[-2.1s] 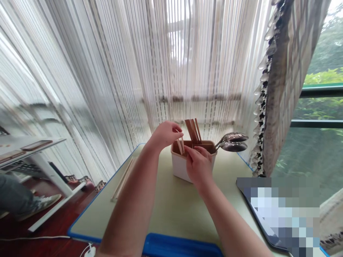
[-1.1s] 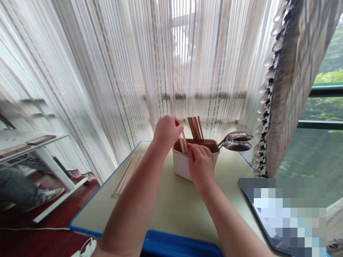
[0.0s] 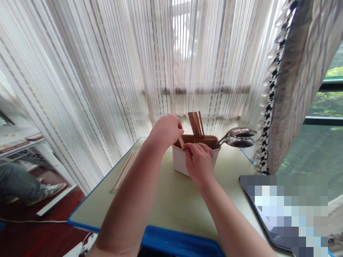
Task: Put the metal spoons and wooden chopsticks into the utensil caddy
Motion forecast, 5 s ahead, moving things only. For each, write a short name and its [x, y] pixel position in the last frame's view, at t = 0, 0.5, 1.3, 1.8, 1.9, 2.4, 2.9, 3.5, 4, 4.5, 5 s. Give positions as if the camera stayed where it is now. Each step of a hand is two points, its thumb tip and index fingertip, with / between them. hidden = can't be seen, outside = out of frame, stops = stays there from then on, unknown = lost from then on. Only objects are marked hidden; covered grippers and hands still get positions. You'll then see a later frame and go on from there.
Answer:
wrapped pale wooden chopsticks: hidden hidden hidden hidden hidden hidden hidden hidden [132, 163] [138, 157] [165, 164]
left hand: [182, 133]/[181, 134] [185, 127]/[180, 130] [180, 135]/[180, 130] [178, 135]/[182, 133] [179, 134]/[182, 132] [173, 135]/[166, 128] [141, 167]/[142, 161] [137, 168]/[139, 166] [129, 167]/[133, 164] [137, 158]/[138, 154] [162, 173]/[164, 167]
right hand: [189, 151]/[184, 148] [188, 151]/[184, 148] [189, 150]/[185, 147] [189, 151]/[186, 148] [189, 151]/[186, 148] [179, 163]/[174, 151] [166, 176]/[163, 162] [167, 175]/[163, 164] [165, 177]/[161, 170] [165, 172]/[161, 169] [169, 160]/[168, 156]

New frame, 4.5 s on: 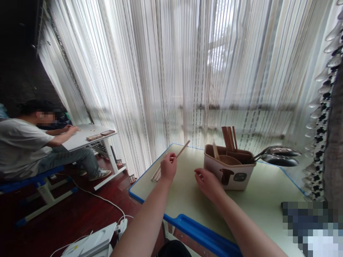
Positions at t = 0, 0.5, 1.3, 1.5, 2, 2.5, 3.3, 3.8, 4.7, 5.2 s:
wrapped pale wooden chopsticks: [175, 157] [200, 166] [235, 152] [241, 154] [233, 161] [233, 158] [263, 150] [228, 155] [219, 150] [218, 150]
left hand: [175, 158]/[175, 155] [197, 172]/[198, 169] [225, 167]/[226, 167] [234, 169]/[234, 168] [232, 173]/[231, 173] [233, 173]/[231, 173] [223, 165]/[226, 165] [221, 164]/[220, 160] [216, 145]/[215, 143] [217, 149]/[211, 138]
right hand: [197, 174]/[194, 171] [205, 162]/[203, 160] [238, 151]/[237, 146] [247, 149]/[245, 145] [239, 149]/[237, 147] [238, 150]/[236, 147] [262, 153]/[265, 148] [231, 154]/[228, 150] [223, 157]/[219, 156] [221, 159]/[216, 156]

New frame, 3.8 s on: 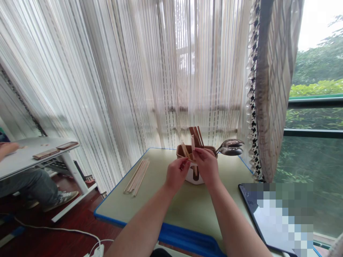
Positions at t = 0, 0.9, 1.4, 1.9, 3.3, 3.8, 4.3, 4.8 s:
wrapped pale wooden chopsticks: [194, 153] [187, 149] [186, 150] [186, 148] [200, 146] [201, 121] [201, 127] [202, 135]
left hand: [189, 162]/[189, 159] [183, 146]/[183, 144] [184, 149]/[179, 140] [186, 150]/[185, 147] [185, 150]/[184, 148] [185, 150]/[181, 144] [196, 158]/[187, 149] [185, 153]/[186, 151]
right hand: [195, 152]/[194, 149] [191, 156]/[188, 155] [189, 158]/[186, 155] [190, 150]/[187, 150] [209, 135]/[204, 129] [215, 128]/[214, 128] [199, 141]/[197, 144] [200, 148]/[199, 144]

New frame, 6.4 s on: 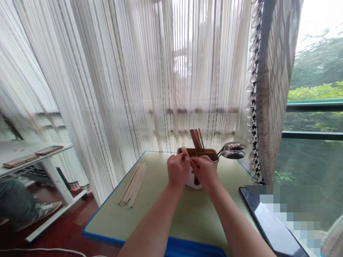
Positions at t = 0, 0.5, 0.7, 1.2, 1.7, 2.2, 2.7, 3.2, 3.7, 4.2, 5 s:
wrapped pale wooden chopsticks: hidden hidden hidden [143, 177] [153, 178] [150, 175] [152, 173] [159, 171] [175, 156] [177, 152] [165, 120]
left hand: [186, 156]/[188, 157] [172, 156]/[172, 148] [153, 161]/[153, 154] [149, 174]/[152, 171] [155, 178]/[155, 179] [155, 166]/[154, 162] [153, 163]/[151, 162] [160, 163]/[160, 161] [175, 145]/[175, 146] [180, 137]/[180, 139] [161, 114]/[160, 116]
right hand: [191, 160]/[189, 160] [191, 162]/[191, 157] [181, 175]/[177, 166] [169, 190]/[163, 187] [171, 190]/[166, 181] [171, 185]/[166, 184] [159, 193]/[158, 198] [165, 188]/[163, 191] [176, 174]/[174, 175] [179, 168]/[178, 167] [179, 135]/[177, 137]

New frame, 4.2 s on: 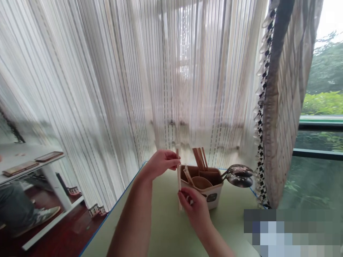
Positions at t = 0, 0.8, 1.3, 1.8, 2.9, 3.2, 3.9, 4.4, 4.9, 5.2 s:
wrapped pale wooden chopsticks: [179, 180] [168, 146] [173, 152] [180, 152] [176, 169] [177, 171] stops
left hand: [182, 163]/[182, 162] [162, 138]/[161, 138] [169, 141]/[167, 141] [182, 149]/[180, 150] [176, 164]/[174, 166] [176, 167]/[174, 170] [164, 151]/[161, 145] [134, 179]/[134, 174] [144, 191]/[137, 190] [138, 189]/[139, 190]
right hand: [180, 194]/[179, 192] [181, 157]/[178, 158] [180, 160]/[178, 162] [179, 159]/[179, 163] [177, 170]/[182, 175] [181, 171]/[181, 173] [176, 162]/[175, 160] [157, 183]/[152, 178] [158, 190]/[153, 189] [158, 189]/[153, 189]

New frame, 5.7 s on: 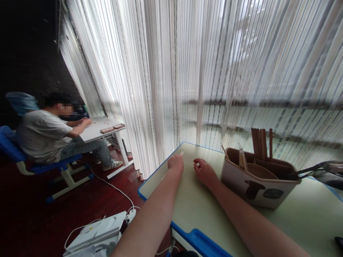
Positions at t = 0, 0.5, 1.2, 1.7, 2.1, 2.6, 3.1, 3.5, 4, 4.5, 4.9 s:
wrapped pale wooden chopsticks: [178, 158] [178, 161] [179, 159] [187, 157] [199, 151] [240, 131] [254, 128] [242, 136] [241, 143] [238, 148] [235, 151]
left hand: [179, 158]/[181, 158] [177, 156]/[178, 156] [182, 154]/[182, 153] [192, 153]/[190, 151] [199, 159]/[199, 158] [212, 165]/[211, 161] [247, 147]/[247, 141] [241, 152]/[242, 151] [242, 157]/[240, 153] [236, 156]/[237, 154] [236, 155]/[235, 152]
right hand: [196, 163]/[193, 162] [195, 162]/[194, 158] [195, 160]/[195, 159] [200, 147]/[198, 148] [203, 141]/[200, 142] [244, 122]/[240, 122] [266, 121]/[258, 121] [250, 128]/[246, 128] [247, 130]/[243, 128] [239, 130]/[236, 127] [232, 136]/[229, 133]

